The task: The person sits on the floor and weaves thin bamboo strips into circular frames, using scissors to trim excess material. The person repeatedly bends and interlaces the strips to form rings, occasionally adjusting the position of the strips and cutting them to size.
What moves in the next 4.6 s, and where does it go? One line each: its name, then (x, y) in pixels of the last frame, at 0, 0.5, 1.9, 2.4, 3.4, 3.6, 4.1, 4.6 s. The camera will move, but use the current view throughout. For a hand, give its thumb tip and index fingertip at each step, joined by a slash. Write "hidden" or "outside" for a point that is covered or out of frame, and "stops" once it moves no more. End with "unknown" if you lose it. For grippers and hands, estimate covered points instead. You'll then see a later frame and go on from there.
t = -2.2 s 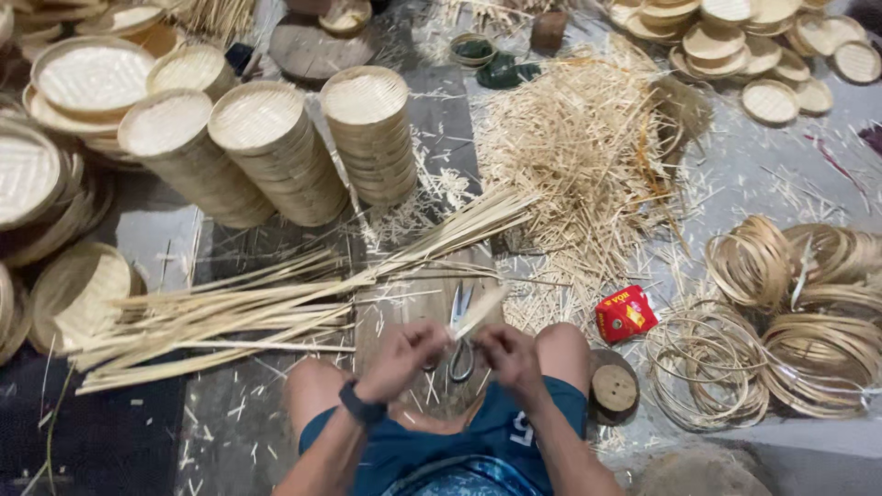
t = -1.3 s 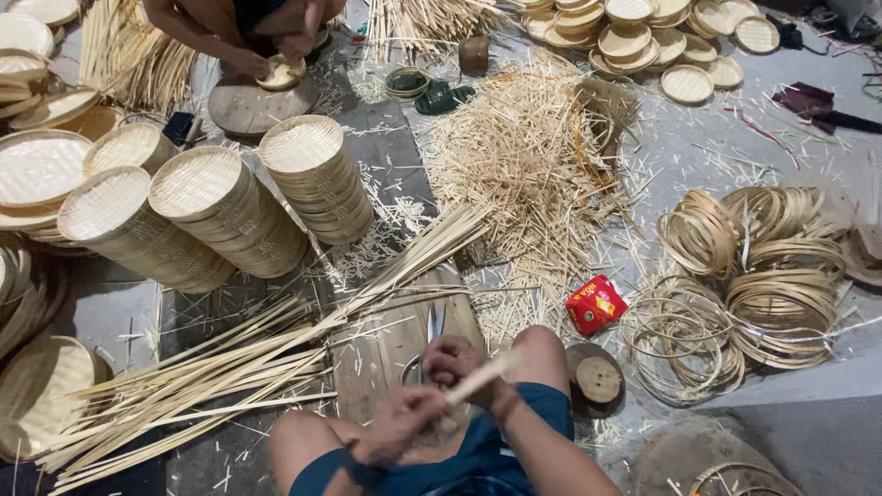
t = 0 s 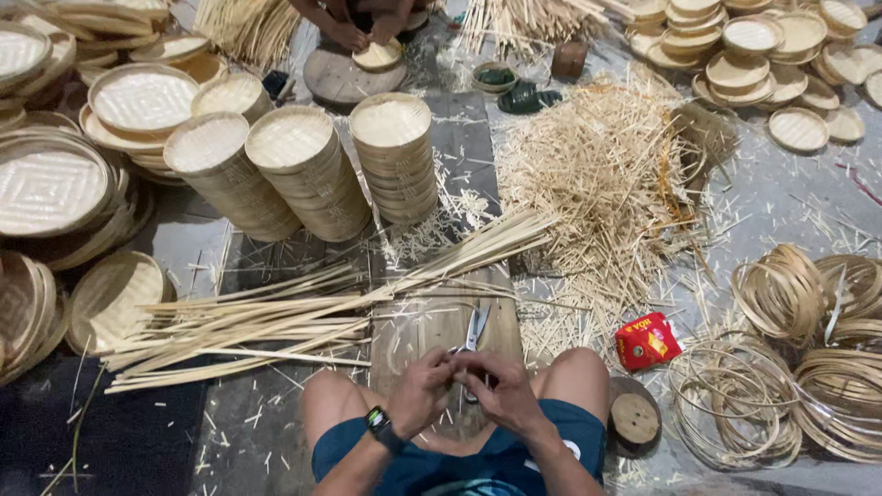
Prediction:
bamboo strip ring: (455, 369) (522, 398) (418, 398) (455, 412) (436, 421) (423, 420) (439, 429) (462, 384)
left hand: (447, 374)/(451, 365) (477, 371)/(471, 360) (453, 362)/(461, 360) (451, 353)/(459, 366) (449, 374)/(457, 382) (450, 372)/(458, 385) (460, 381)/(464, 397) (434, 364)/(430, 367)
right hand: (465, 381)/(461, 368) (470, 371)/(459, 361) (466, 370)/(463, 365) (458, 375)/(462, 362) (462, 382)/(463, 380) (465, 386)/(463, 385) (474, 394)/(478, 387) (523, 362)/(514, 368)

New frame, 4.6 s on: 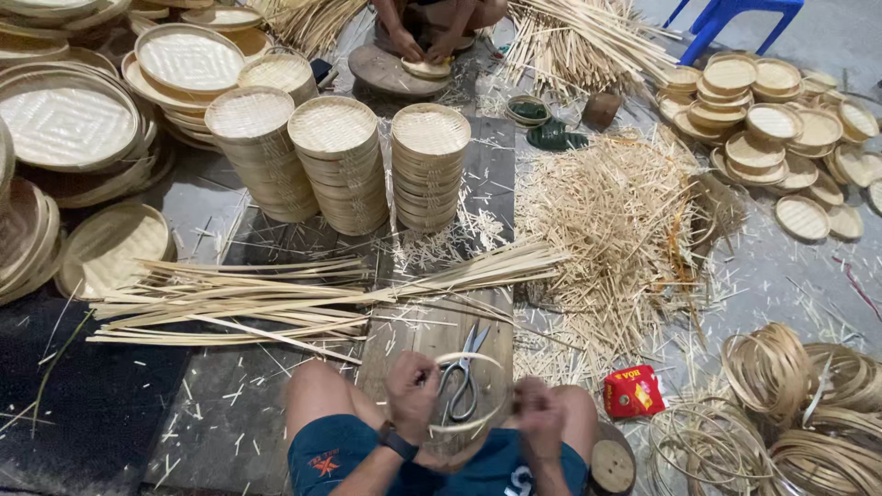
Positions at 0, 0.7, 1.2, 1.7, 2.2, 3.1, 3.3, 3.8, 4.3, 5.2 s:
bamboo strip ring: (462, 393) (484, 445) (393, 342) (381, 312) (380, 310) (400, 318) (408, 321) (385, 337) (390, 385) (425, 479)
metal scissors: (464, 365) (464, 365) (464, 365) (437, 361) (432, 371) (430, 378) (431, 380) (459, 368) (443, 374) (443, 374)
left hand: (437, 368)/(432, 370) (451, 425)/(450, 419) (371, 347)/(379, 342) (352, 339)/(357, 333) (363, 334)/(366, 326) (376, 346)/(378, 340) (381, 349)/(386, 342) (331, 340)/(337, 333) (350, 344)/(359, 343) (384, 364)/(404, 399)
right hand: (525, 382)/(513, 386) (453, 428)/(455, 446) (454, 377)/(465, 379) (441, 389)/(444, 392) (459, 449)/(462, 422) (437, 427)/(463, 413) (434, 425)/(461, 411) (447, 391)/(462, 389) (470, 344)/(476, 329) (430, 405)/(427, 401)

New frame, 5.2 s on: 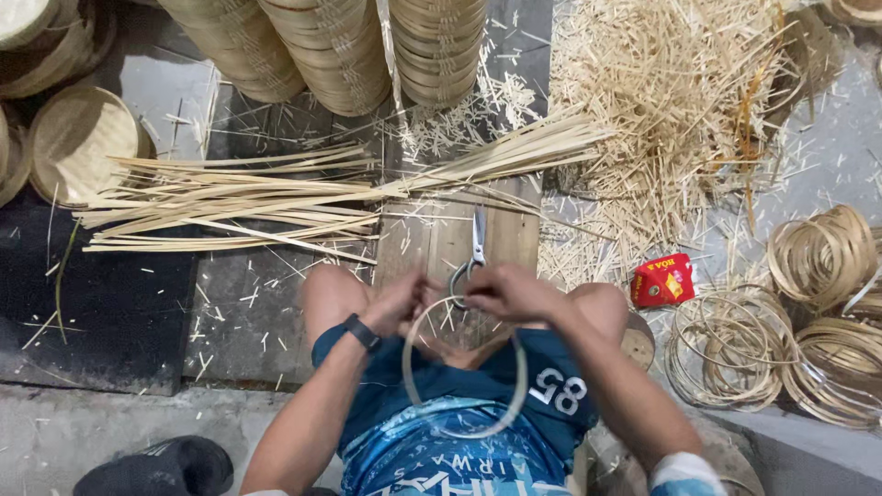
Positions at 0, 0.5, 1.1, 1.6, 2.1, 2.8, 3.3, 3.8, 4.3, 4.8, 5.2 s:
thin bamboo binding strip: hidden hidden (471, 180) (479, 210) (495, 233) (484, 288) (481, 288) (582, 219) (427, 277) (482, 265) (427, 308)
left hand: (418, 257)/(440, 289) (363, 301)/(369, 300) (386, 274)/(387, 273) (465, 284)/(469, 277) (463, 284)/(459, 280) (433, 345)/(432, 347) (351, 359)/(347, 366) (91, 371)/(98, 362) (389, 307)/(394, 299) (323, 204)/(322, 210) (334, 190)/(339, 195)
right hand: (469, 301)/(466, 297) (513, 176)/(512, 177) (481, 202)/(484, 194) (475, 258)/(476, 254) (472, 282)/(470, 281) (499, 278)/(493, 275) (584, 239)/(582, 234) (621, 228)/(634, 222) (452, 323)/(447, 303) (497, 268)/(497, 269) (485, 281)/(477, 298)

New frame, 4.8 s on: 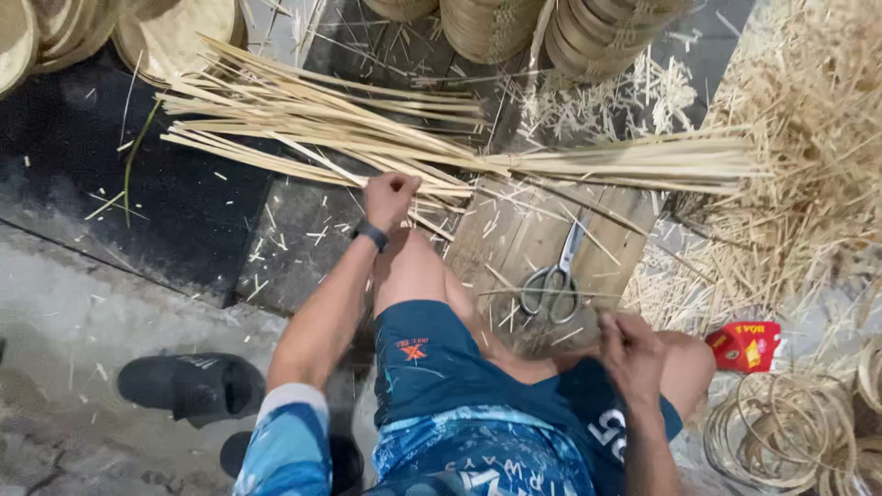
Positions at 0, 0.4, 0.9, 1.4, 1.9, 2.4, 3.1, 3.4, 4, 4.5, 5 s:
thin bamboo binding strip: (586, 306) (510, 331) hidden hidden hidden hidden hidden hidden hidden hidden hidden
flat bamboo strip: (310, 168) (311, 165) (407, 219) (429, 270) (425, 279) (468, 301) (545, 386) (559, 330) (652, 375) (639, 377) (676, 398)
left hand: (420, 176)/(415, 180) (428, 155)/(433, 162) (506, 251)/(497, 240) (541, 294)/(527, 278) (525, 300)/(516, 285) (518, 323)/(512, 305) (336, 257)/(362, 256) (279, 288)/(311, 285) (372, 216)/(393, 189) (378, 251)/(393, 232) (395, 266)/(432, 242)
right hand: (605, 317)/(601, 315) (587, 328)/(568, 338) (632, 315)/(622, 299) (644, 334)/(642, 329) (665, 350)/(651, 333) (667, 367)/(644, 349) (749, 349)/(775, 338) (716, 321)/(792, 329) (843, 456)/(811, 443) (773, 385)/(840, 405) outside

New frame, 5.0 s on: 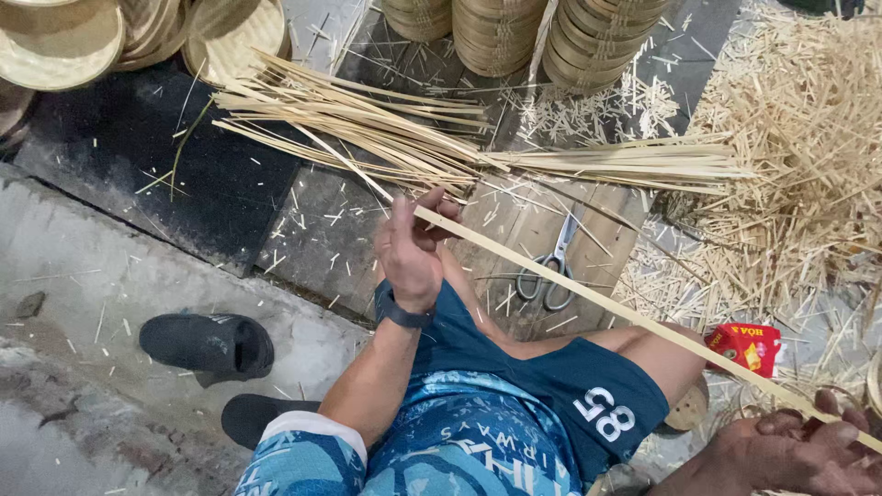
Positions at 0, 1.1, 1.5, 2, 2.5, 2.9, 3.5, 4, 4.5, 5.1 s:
thin bamboo binding strip: hidden hidden hidden hidden hidden hidden hidden hidden (537, 418) (514, 403)
flat bamboo strip: (634, 317) (640, 315) (638, 311) (638, 312) (633, 313) (629, 318) (628, 318) (598, 356) (527, 400) (526, 377)
left hand: (403, 208)/(436, 194) (440, 214)/(443, 191) (441, 216)/(444, 189) (439, 211)/(443, 187) (436, 211)/(437, 185) (430, 210)/(431, 182) (409, 210)/(430, 183) (425, 217)/(445, 216) (532, 329)/(527, 337) (548, 342)/(541, 355)
right hand: (853, 425)/(866, 423) (860, 451)/(848, 429) (862, 440)/(851, 429) (849, 436)/(834, 424) (839, 437)/(820, 423) (838, 435)/(805, 421) (813, 421)/(859, 417) (774, 388)/(857, 404) (599, 402)/(580, 359) (576, 393)/(550, 350)

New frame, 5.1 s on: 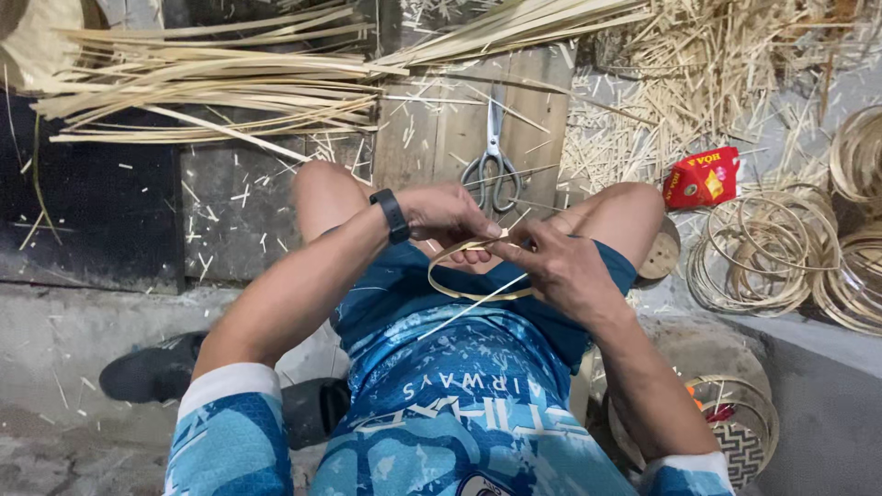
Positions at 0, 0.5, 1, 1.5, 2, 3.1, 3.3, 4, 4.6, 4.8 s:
thin bamboo binding strip: (473, 306) (485, 304) (502, 205) (493, 203) (471, 195) hidden hidden hidden hidden hidden
flat bamboo strip: (480, 276) (475, 277) (483, 147) (469, 142) (523, 219) (539, 234) (437, 185) (554, 212) (546, 208) (540, 214)
left hand: (493, 232)/(492, 246) (494, 244)/(491, 259) (462, 189)/(475, 187) (441, 187)/(453, 193) (484, 242)/(491, 253) (495, 246)/(505, 245) (457, 210)/(470, 201) (507, 233)/(519, 223) (491, 240)/(494, 235) (494, 242)/(501, 236)
right hand: (533, 272)/(490, 241) (529, 260)/(503, 242) (543, 217)/(546, 226) (542, 224)/(544, 225) (480, 172)/(477, 173) (489, 183)/(475, 188) (488, 212)/(491, 195) (493, 174)/(481, 176) (507, 204)/(508, 193) (491, 183)/(479, 190)

